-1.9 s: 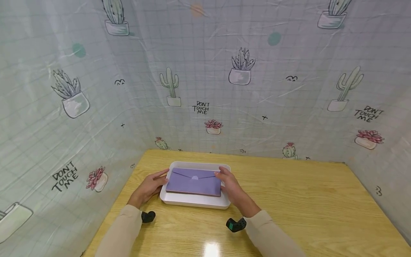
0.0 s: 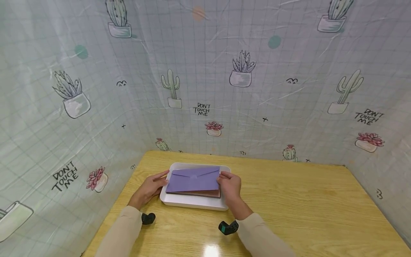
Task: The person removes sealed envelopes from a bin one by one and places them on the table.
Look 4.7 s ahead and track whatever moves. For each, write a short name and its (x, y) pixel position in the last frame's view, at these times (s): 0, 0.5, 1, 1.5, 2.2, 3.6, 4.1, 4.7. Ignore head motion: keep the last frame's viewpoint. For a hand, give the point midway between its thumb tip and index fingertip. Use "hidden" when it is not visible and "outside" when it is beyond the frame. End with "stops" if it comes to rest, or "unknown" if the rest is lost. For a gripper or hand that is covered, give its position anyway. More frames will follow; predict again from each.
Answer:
purple envelope: (194, 179) (194, 180) (196, 179) (200, 176) (206, 173) (227, 168) (232, 166) (237, 164)
right hand: (218, 176) (215, 178) (218, 177) (223, 174) (229, 172) (250, 167) (255, 165) (260, 163)

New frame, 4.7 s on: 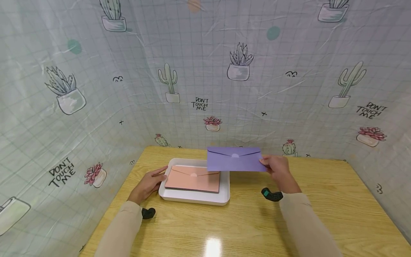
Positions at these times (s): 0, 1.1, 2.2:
purple envelope: (236, 159) (248, 160) (260, 157)
right hand: (258, 158) (271, 160) (284, 158)

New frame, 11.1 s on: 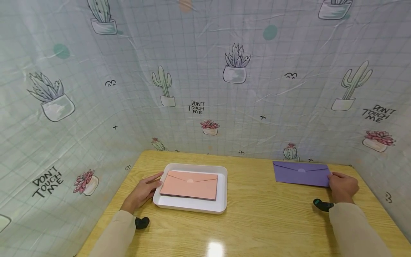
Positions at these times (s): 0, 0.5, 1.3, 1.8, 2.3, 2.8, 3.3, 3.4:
right hand: (333, 174) (337, 175) (334, 174) (326, 173) (318, 173) (308, 172) (296, 173) (293, 173)

